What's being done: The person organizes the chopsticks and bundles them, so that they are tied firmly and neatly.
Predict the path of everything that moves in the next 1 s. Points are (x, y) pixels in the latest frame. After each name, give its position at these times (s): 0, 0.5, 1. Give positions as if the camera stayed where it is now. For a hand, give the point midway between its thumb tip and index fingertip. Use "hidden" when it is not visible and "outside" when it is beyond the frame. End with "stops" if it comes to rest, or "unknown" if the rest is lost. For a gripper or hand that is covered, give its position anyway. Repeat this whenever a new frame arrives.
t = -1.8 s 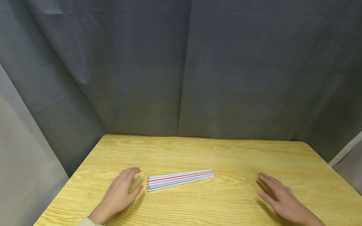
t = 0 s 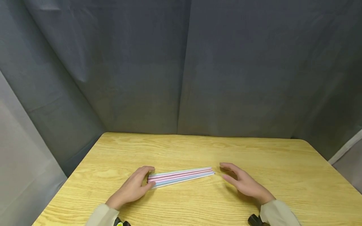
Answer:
right hand: (225, 167) (219, 164) (214, 166)

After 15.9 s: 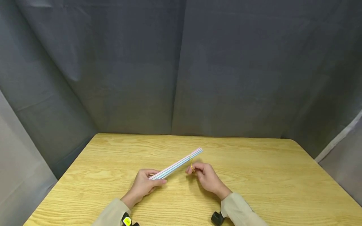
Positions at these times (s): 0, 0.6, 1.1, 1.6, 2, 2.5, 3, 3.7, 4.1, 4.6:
bunch of pastel chopsticks: (176, 166) (176, 164) (179, 165) (181, 166) (184, 168) (183, 171) (184, 172) (183, 171) (183, 169) (181, 167)
yellow rubber band: (191, 164) (194, 164) (202, 161) (209, 163) (215, 163) (212, 164) (211, 165) (205, 165) (204, 164) (202, 161)
right hand: (197, 170) (196, 157) (207, 152) (214, 149) (218, 149) (213, 153) (209, 158) (207, 161) (208, 160) (206, 163)

